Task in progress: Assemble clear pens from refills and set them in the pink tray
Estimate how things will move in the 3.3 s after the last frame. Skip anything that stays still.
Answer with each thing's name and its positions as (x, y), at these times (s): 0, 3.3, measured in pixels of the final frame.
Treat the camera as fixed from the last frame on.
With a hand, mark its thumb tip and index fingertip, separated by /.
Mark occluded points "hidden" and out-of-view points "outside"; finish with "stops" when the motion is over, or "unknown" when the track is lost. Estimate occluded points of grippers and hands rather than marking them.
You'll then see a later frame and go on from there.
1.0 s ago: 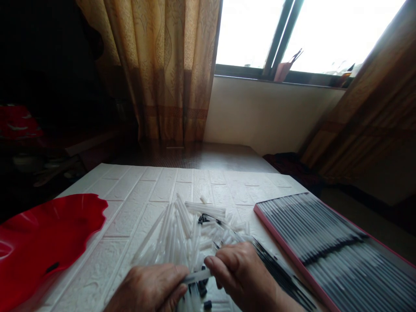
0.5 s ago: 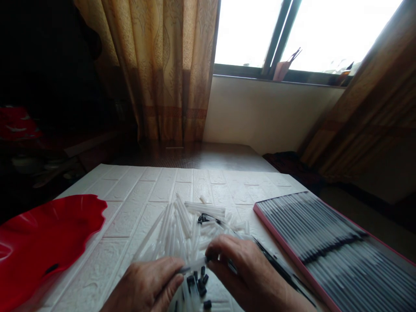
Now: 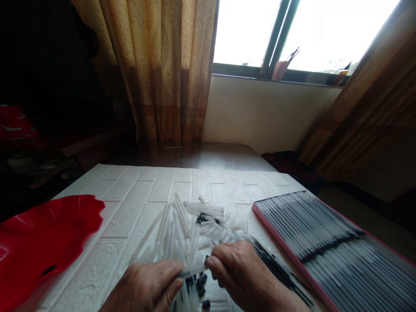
clear pen with black refill: (193, 270) (190, 260)
right hand: (207, 256)/(222, 282) (197, 261)/(193, 256)

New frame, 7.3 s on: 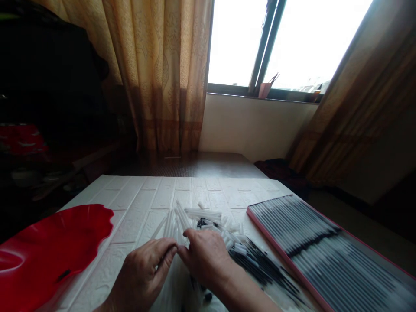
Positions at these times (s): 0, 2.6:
left hand: (176, 249)/(178, 247) (184, 284)/(189, 286)
right hand: (180, 248)/(183, 243) (197, 275)/(186, 247)

